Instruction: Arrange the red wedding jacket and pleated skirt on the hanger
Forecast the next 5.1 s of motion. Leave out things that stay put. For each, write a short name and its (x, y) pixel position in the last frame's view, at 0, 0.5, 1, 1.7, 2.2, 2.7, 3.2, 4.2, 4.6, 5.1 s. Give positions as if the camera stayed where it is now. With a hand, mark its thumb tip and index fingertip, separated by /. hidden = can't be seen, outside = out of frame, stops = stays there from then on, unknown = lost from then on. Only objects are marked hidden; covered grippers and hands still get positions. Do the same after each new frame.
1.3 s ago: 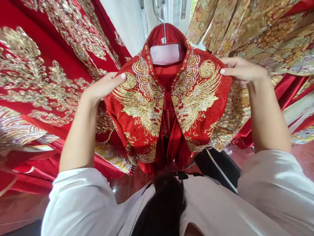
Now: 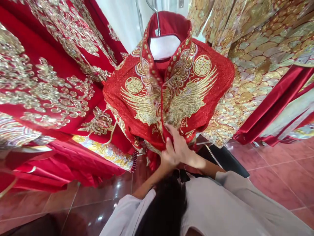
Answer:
right hand: (169, 135)/(163, 122) (186, 64)/(186, 32) (200, 64)/(198, 64) (177, 127)/(182, 118) (166, 132)/(166, 129) (179, 150)/(181, 152) (178, 151)/(180, 149) (175, 151)/(179, 151) (174, 150)/(178, 150) (173, 148)/(177, 149)

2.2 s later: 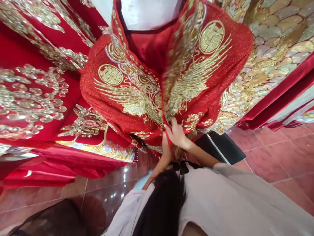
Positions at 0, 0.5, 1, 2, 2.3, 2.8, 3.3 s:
right hand: (166, 127)/(165, 122) (180, 141)/(182, 143) (178, 144)/(180, 140) (175, 144)/(180, 144) (175, 143)/(178, 142) (173, 141)/(177, 141) (175, 146)/(176, 152)

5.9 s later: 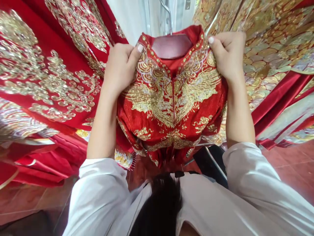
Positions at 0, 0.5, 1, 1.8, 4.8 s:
red gold-embroidered wedding jacket: (172, 98) (172, 96) (177, 99) (175, 100) (221, 169)
red pleated skirt: (169, 156) (169, 156) (169, 156) (169, 156) (163, 106)
left hand: (144, 49)/(132, 66) (143, 55)/(132, 67) (145, 55)/(133, 67) (144, 61)/(136, 75) (167, 115)/(163, 108)

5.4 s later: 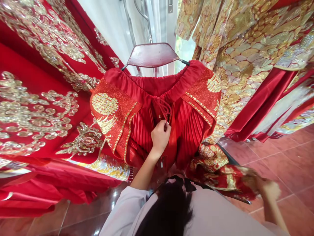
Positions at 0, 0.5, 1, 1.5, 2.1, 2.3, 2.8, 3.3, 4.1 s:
red gold-embroidered wedding jacket: (217, 168) (214, 169) (216, 159) stops
red pleated skirt: (158, 115) (161, 116) (162, 115) (163, 120) (163, 117) (163, 117) (163, 116) (162, 113) (162, 116)
left hand: (166, 124)/(168, 124) (171, 150)/(172, 152) (159, 105)/(157, 95) (165, 138)/(162, 139) (154, 122)/(159, 123) (156, 123)/(161, 124) (156, 123)/(162, 123) (155, 123)/(163, 121) (127, 92)/(124, 89)

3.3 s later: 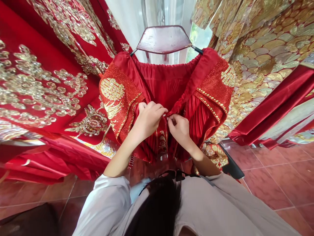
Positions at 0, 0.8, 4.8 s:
left hand: (158, 114)/(166, 113) (133, 80)/(131, 77) (199, 38)/(193, 35)
right hand: (168, 118)/(167, 122) (203, 79)/(208, 68) unknown

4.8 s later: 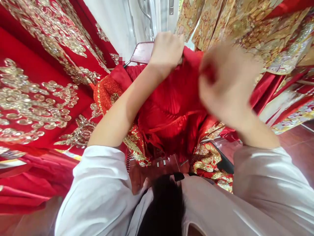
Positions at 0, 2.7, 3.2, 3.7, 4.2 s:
red pleated skirt: (164, 108) hidden (160, 114) (161, 112) (158, 109)

